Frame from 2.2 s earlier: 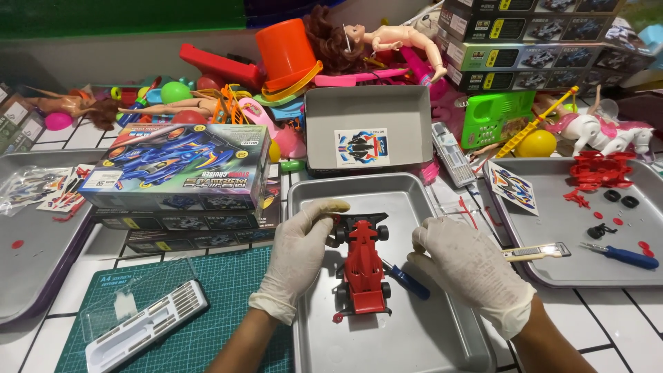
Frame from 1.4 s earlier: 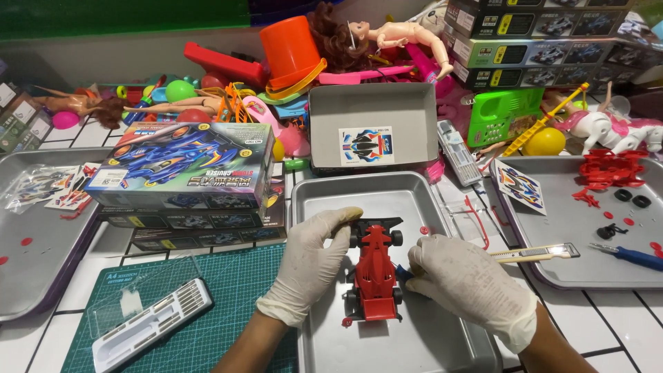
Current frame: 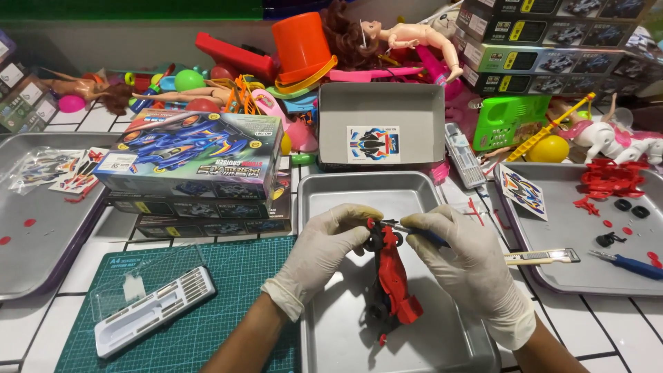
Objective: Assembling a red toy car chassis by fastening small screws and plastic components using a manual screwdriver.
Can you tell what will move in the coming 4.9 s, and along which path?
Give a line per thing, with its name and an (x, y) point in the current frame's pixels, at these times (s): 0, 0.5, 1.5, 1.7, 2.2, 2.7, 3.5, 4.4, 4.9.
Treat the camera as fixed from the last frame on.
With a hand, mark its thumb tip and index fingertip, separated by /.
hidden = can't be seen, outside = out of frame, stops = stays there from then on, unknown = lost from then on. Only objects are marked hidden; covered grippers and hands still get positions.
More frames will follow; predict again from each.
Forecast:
red toy car chassis: (390, 278) (394, 283) (406, 299) (415, 304) (422, 312) (404, 325) (400, 324) (397, 327) (391, 325)
blue-handled screwdriver: (427, 235) (430, 240) (445, 248) (449, 254) (459, 269) (443, 281) (449, 279) (449, 280) (438, 288)
left hand: (368, 233)/(380, 217) (372, 234)/(382, 221) (385, 252)/(395, 242) (393, 267)/(399, 255) (399, 282)/(410, 277) (397, 281)/(404, 291) (399, 282)/(401, 294) (399, 285)/(402, 298) (395, 282)/(397, 296)
right hand: (409, 235)/(405, 221) (407, 243)/(402, 224) (426, 252)/(414, 240) (438, 260)/(420, 248) (441, 277)/(428, 265) (433, 288)/(434, 271) (437, 292)/(426, 263) (431, 301)/(433, 265) (423, 298)/(431, 279)

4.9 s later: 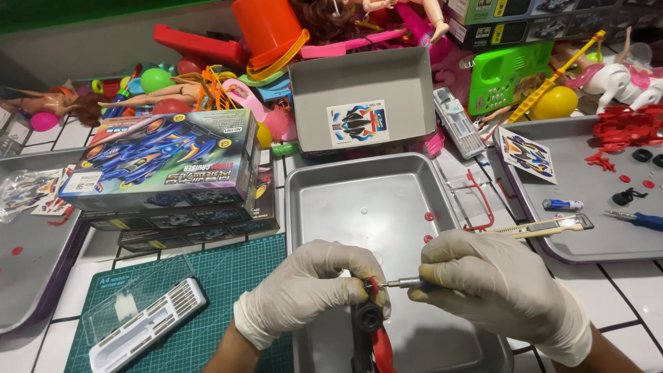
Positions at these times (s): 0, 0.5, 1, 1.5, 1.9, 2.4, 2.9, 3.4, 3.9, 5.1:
red toy car chassis: (373, 336) (373, 338) (374, 336) (372, 333) (373, 335) (368, 332) (363, 330) (366, 327) (361, 326) (362, 322)
blue-handled screwdriver: (430, 282) (433, 279) (438, 277) (429, 282) (432, 281) (420, 281) (420, 279) (430, 277) (420, 277) (412, 269)
left hand: (374, 288)/(379, 301) (379, 292)/(380, 305) (381, 288)/(381, 300) (377, 288)/(378, 300) (377, 288)/(382, 300) (374, 287)/(379, 298) (373, 280)/(376, 291) (375, 280)/(378, 287) (370, 277)/(375, 287) (360, 272)/(372, 286)
right hand: (415, 293)/(421, 273) (417, 292)/(419, 272) (413, 300)/(426, 253) (408, 302)/(415, 278) (407, 308)/(415, 277) (396, 288)/(422, 279) (402, 294)/(408, 275) (401, 297)/(413, 262) (398, 283)/(409, 268) (421, 267)/(407, 265)

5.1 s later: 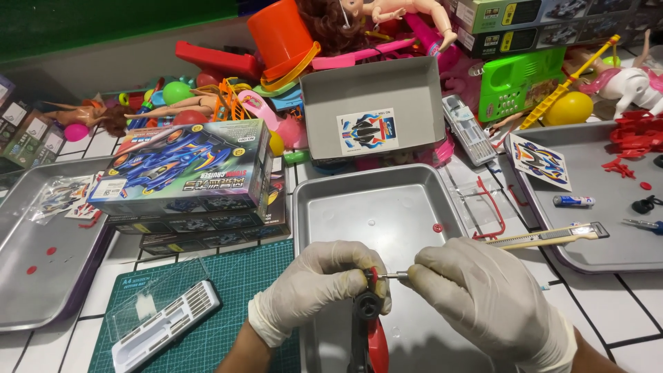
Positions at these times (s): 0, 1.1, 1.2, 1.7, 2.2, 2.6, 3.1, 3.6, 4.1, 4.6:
red toy car chassis: (369, 326) (368, 324) (367, 323) (378, 320) (372, 310) (357, 308) (353, 298) (350, 300) (347, 303) (347, 309)
blue-handled screwdriver: (421, 276) (419, 275) (420, 277) (431, 269) (444, 231) (456, 258) (449, 278) (461, 246) (456, 234) (447, 244)
left hand: (367, 277)/(380, 291) (374, 274)/(379, 286) (375, 277)/(380, 287) (376, 266)/(383, 273) (365, 251)/(386, 258) (364, 252)/(377, 239) (348, 249)/(370, 230) (355, 247)/(368, 226) (354, 247)/(366, 232) (357, 255)/(368, 236)
right hand: (429, 274)/(415, 271) (416, 290)/(414, 281) (405, 283)/(429, 286) (409, 280)/(416, 260) (432, 240)/(441, 240) (443, 272)/(449, 260) (465, 266)/(464, 275) (452, 254)/(446, 241) (442, 244)/(441, 232) (435, 260)/(441, 246)

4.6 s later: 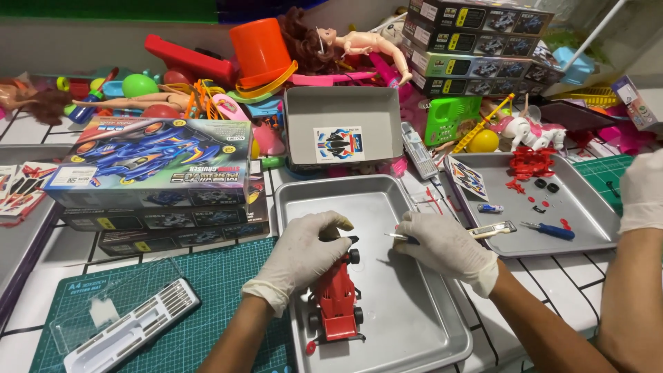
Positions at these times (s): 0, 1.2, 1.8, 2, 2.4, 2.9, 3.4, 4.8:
red toy car chassis: (335, 292) (335, 284) (333, 286) (333, 286) (334, 286) (333, 285) (332, 287) (378, 260)
blue-handled screwdriver: (408, 238) (384, 223) (384, 225) (384, 226) (386, 229) (388, 228) (387, 226) (411, 220)
small red plastic roller: hidden (358, 233) (358, 234) (358, 235) (360, 236) (353, 234) (366, 235) (378, 230)
left hand: (344, 243)/(351, 228) (353, 233)/(351, 226) (351, 236)/(350, 231) (356, 239)/(355, 233) (356, 237)/(354, 232) (347, 235)/(346, 229) (340, 235)/(342, 232) (361, 237)/(365, 233)
right hand: (398, 252)/(403, 240) (354, 237)/(359, 234) (357, 237)/(365, 237) (356, 237)/(363, 239) (360, 237)/(370, 241) (362, 235)/(364, 232) (372, 232)/(366, 225) (381, 230)/(383, 231)

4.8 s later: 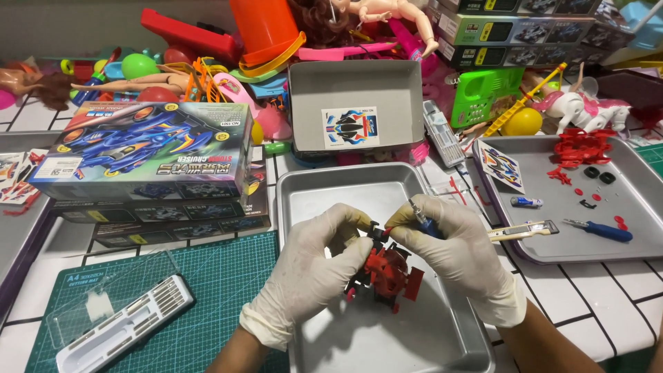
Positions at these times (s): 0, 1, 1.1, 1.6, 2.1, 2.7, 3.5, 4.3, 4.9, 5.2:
red toy car chassis: (384, 269) (399, 286) (400, 286) (404, 288) (408, 290) (399, 282) (406, 288) stops
blue-handled screwdriver: (426, 223) (432, 239) (432, 239) (434, 239) (432, 238) (442, 233) (443, 255) (446, 259) (444, 259) (440, 259)
small red plastic roller: (386, 233) (395, 250) (394, 251) (394, 250) hidden hidden hidden hidden hidden (398, 258)
left hand: (365, 242)/(370, 236) (385, 263)/(384, 260) (387, 264)/(385, 262) (389, 262)/(387, 255) (392, 264)/(405, 249) (384, 254)/(391, 236) (392, 265)/(401, 243) (395, 267)/(404, 245) (398, 272)/(412, 246) (390, 266)/(402, 243)
right hand: (390, 233)/(392, 235) (395, 250)/(402, 259) (396, 251)/(402, 260) (398, 250)/(404, 254) (395, 251)/(407, 260) (405, 250)/(406, 245) (407, 258)/(420, 230) (409, 259)/(423, 239) (409, 262)/(421, 238) (407, 265)/(422, 247)

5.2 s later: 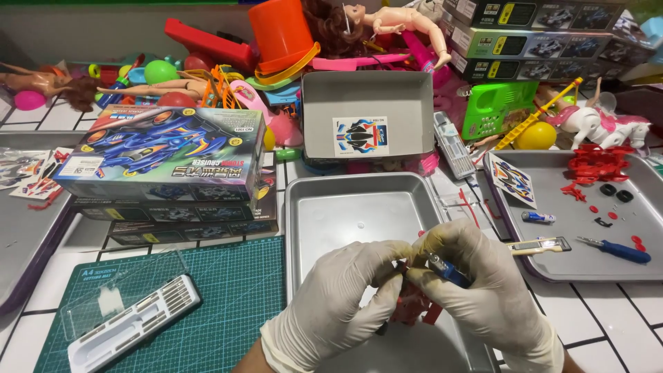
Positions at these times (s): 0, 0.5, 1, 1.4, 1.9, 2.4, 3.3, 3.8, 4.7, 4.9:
red toy car chassis: (412, 300) (413, 299) (413, 294) (413, 290) (410, 284) (407, 266) (404, 269) (405, 264) (398, 254) (382, 242)
blue-handled screwdriver: (446, 269) (445, 271) (451, 270) (454, 272) (445, 273) (448, 277) (446, 279) (442, 287) (449, 277) (440, 266)
small red plastic roller: (403, 266) (406, 266) (403, 262) (405, 263) (405, 257) (407, 259) (402, 256) (406, 260) (388, 244) (374, 231)
left hand: (395, 274)/(408, 251) (404, 284)/(412, 247) (399, 274)/(400, 247) (399, 274)/(401, 250) (395, 270)/(397, 249) (404, 274)/(399, 247) (394, 269)/(392, 242) (401, 274)/(399, 246) (380, 258)/(375, 233) (366, 239)/(359, 213)
right hand: (412, 274)/(428, 257) (412, 280)/(428, 263) (416, 274)/(416, 268) (414, 267)/(419, 252) (414, 263)/(418, 251) (417, 265)/(424, 251) (416, 267)/(421, 247) (416, 262)/(418, 254) (418, 267)/(424, 242) (411, 262)/(408, 232)

